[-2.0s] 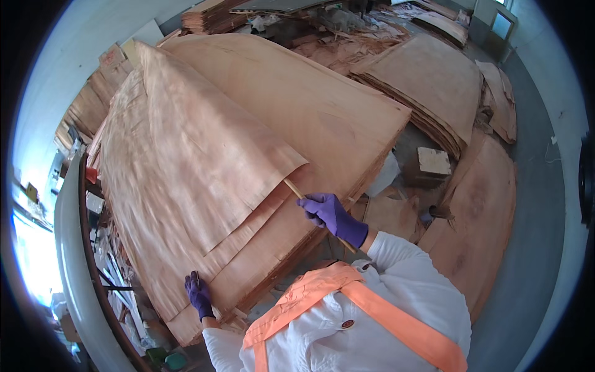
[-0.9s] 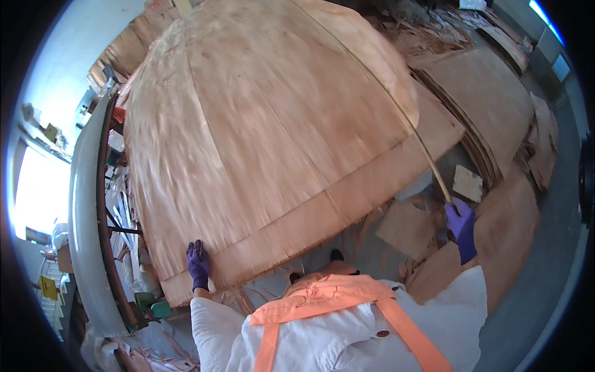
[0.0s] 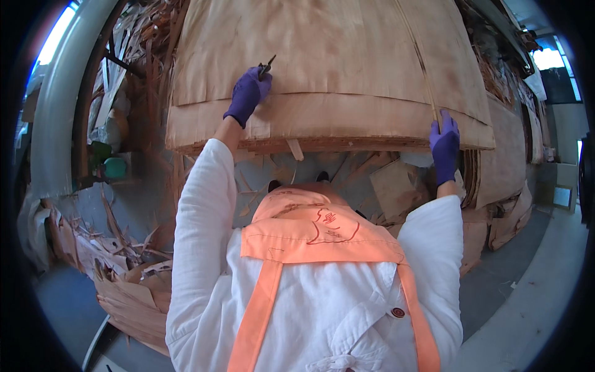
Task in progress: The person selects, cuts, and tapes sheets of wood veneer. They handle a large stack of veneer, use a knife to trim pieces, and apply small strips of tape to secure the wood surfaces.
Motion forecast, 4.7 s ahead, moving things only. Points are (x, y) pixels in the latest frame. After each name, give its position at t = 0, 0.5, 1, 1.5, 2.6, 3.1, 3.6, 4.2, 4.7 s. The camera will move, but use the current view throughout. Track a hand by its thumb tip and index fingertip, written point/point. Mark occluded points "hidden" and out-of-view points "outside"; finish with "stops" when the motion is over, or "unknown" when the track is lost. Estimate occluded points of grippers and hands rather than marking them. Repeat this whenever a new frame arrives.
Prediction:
long thin wooden stick: (420, 60) (415, 82) (415, 82) (415, 82) (415, 82) (392, 15) outside (218, 6) (81, 40)
small knife: (266, 68) (210, 125) (225, 93) (324, 83) (255, 189) (224, 264) (210, 290) (142, 275) (184, 296)
small veneer scrap strip: (296, 149) (292, 150) (345, 207) (423, 215) hidden hidden hidden hidden hidden
left hand: (268, 76)/(266, 72) (220, 125)/(221, 114) (240, 98)/(243, 87) (337, 92)/(335, 82) (268, 188)/(267, 177) (230, 263)/(225, 259) (212, 287)/(209, 287) (144, 276)/(144, 275) (184, 291)/(187, 291)
right hand: (440, 118)/(447, 107) (297, 158)/(295, 164) (386, 251)/(384, 252) (414, 252)/(410, 251) (441, 159)/(437, 154) (402, 76)/(408, 74) (355, 49)/(353, 47) (226, 22)/(225, 22) (103, 55)/(104, 62)

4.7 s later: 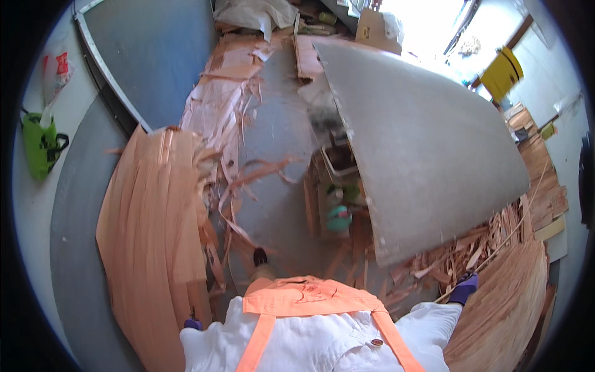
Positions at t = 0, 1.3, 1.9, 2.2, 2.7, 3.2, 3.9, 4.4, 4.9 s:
long thin wooden stick: (502, 246) (401, 56) (364, 25) (334, 38) (333, 28) (339, 22) (327, 29) stops
small knife: (193, 316) (208, 90) (217, 63) (236, 48) (272, 26) (265, 27) (291, 33) (292, 39) (297, 30)
large veneer sheet with taped edge: (311, 54) (311, 54) (311, 54) (311, 54) (311, 54) (311, 54) (311, 54) (320, 42) (318, 30)
left hand: (201, 321)/(200, 320) (210, 90)/(207, 95) (221, 63)/(218, 67) (235, 47)/(233, 50) (273, 26)/(273, 27) (267, 27)/(264, 29) (291, 33)/(291, 33) (292, 39)/(291, 39) (295, 29)/(296, 29)
right hand: (475, 269)/(471, 272) (386, 82)/(382, 82) (354, 37)/(353, 38) (319, 50)/(318, 50) (321, 36)/(320, 37) (319, 28)/(319, 29) (308, 30)/(308, 33) stops

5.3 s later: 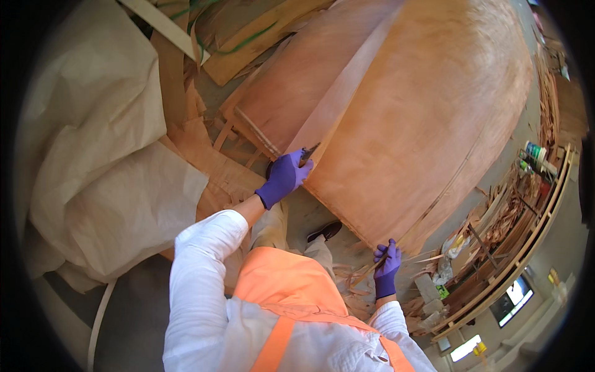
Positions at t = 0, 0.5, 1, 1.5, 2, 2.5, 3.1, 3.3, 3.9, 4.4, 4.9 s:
long thin wooden stick: (446, 188) (433, 242) hidden hidden hidden hidden hidden hidden hidden hidden hidden
small knife: (308, 154) (440, 225) (466, 275) (425, 268) (420, 279) (359, 266) (392, 303) (399, 310) (398, 286) (421, 306) (445, 322)
large veneer sheet with taped edge: (423, 121) (499, 219) (479, 208) (436, 205) (448, 207) (483, 198) (486, 298) (488, 321) (484, 309) (478, 329) (478, 338)
left hand: (309, 164)/(306, 160) (440, 238)/(438, 232) (463, 277)/(460, 276) (420, 269)/(420, 267) (416, 278)/(415, 275) (361, 273)/(356, 270) (390, 307)/(389, 305) (397, 313)/(395, 311) (405, 287)/(401, 283) (429, 303)/(433, 299) (451, 319)/(452, 319)
right hand: (394, 245)/(391, 241) (401, 278)/(396, 272) (380, 259)/(376, 255) (370, 265)/(371, 261) (383, 266)/(384, 262) (413, 280)/(415, 278) (463, 318)/(459, 320) (472, 331)/(469, 334) (458, 358)/(462, 352) (450, 362)/(450, 361) (457, 355)/(457, 355)

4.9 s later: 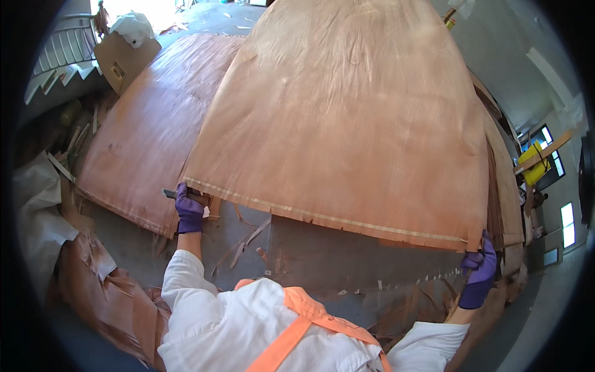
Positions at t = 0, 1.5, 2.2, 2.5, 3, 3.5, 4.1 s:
long thin wooden stick: hidden hidden hidden (475, 265) (498, 260) (513, 203) (491, 197)
small knife: (175, 194) (312, 260) (288, 244) (270, 263) (248, 266) (253, 273) (271, 275)
large veneer sheet with taped edge: (344, 116) (456, 184) (447, 170) (442, 171) (455, 180) (409, 158) (440, 175)
left hand: (181, 183)/(183, 182) (327, 256)/(304, 250) (305, 240)/(288, 235) (286, 258)/(268, 252) (256, 257)/(240, 253) (270, 259)/(260, 256) (283, 266)/(272, 258)
right hand: (484, 234)/(479, 232) (491, 242)/(490, 248) (474, 239)/(471, 242) (477, 275)/(473, 275) (498, 267)/(498, 265) (516, 253)/(518, 251) (489, 255)/(489, 255)

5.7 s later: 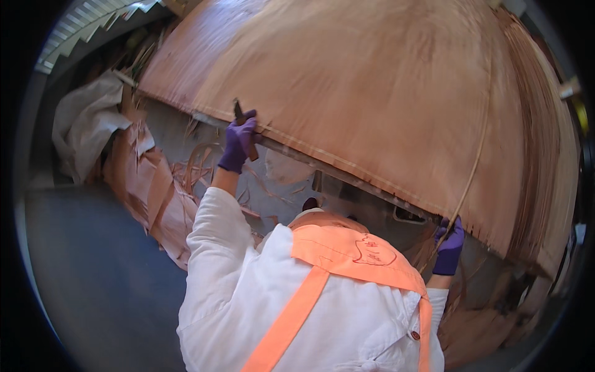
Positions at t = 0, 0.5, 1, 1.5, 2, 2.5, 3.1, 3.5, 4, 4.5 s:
long thin wooden stick: (480, 153) (469, 151) (473, 155) (484, 128) (487, 110) (486, 115) (486, 111) (485, 116) (485, 120) (467, 151)
small knife: (241, 118) (227, 105) (228, 101) (238, 105) (242, 110) (248, 109) (254, 107) (251, 110) (250, 110) (235, 110)
large veneer sheet with taped edge: (372, 93) (401, 91) (411, 96) (414, 69) (399, 60) (386, 61) (383, 70) (376, 65) (384, 59) (410, 74)
left hand: (254, 120)/(255, 113) (239, 108)/(241, 102) (241, 105)/(243, 97) (252, 110)/(252, 102) (255, 113)/(256, 106) (260, 113)/(260, 107) (266, 112)/(266, 108) (263, 113)/(265, 109) (262, 114)/(263, 109) (249, 114)/(252, 108)
right hand: (459, 218)/(456, 214) (449, 203)/(445, 198) (451, 207)/(445, 204) (450, 207)/(445, 205) (455, 208)/(449, 205) (459, 207)/(455, 207) (467, 207)/(462, 204) (466, 208)/(461, 206) (463, 209)/(457, 206) (443, 206)/(435, 210)

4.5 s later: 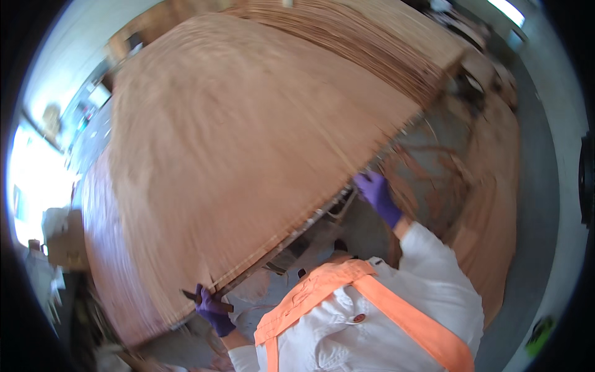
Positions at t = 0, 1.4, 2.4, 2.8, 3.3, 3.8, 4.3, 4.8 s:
small knife: (194, 298) (457, 255) (482, 288) (502, 285) (488, 269) (502, 303) (508, 324) (504, 338)
large veneer sheet with taped edge: (242, 135) (317, 74) (317, 74) hidden hidden hidden hidden hidden
long narrow veneer strip: hidden (447, 273) (447, 273) (465, 258) (457, 240) (456, 250) (457, 251) (452, 221)
long wide veneer piece: hidden (456, 287) (456, 287) (473, 275) (469, 260) (470, 272) (468, 273) (462, 256)
left hand: (203, 290)/(199, 284) (450, 218)/(447, 216) (448, 195)/(441, 198) (470, 186)/(465, 188) (492, 197)/(492, 197) (500, 219)/(505, 225) (507, 218)/(508, 219) (498, 214)/(499, 219)
right hand: (356, 174)/(356, 183) (458, 250)/(455, 248) (481, 288)/(481, 292) (501, 286)/(500, 288) (486, 269)/(489, 271) (502, 301)/(501, 303) (508, 322)/(508, 326) (505, 335)/(502, 340)

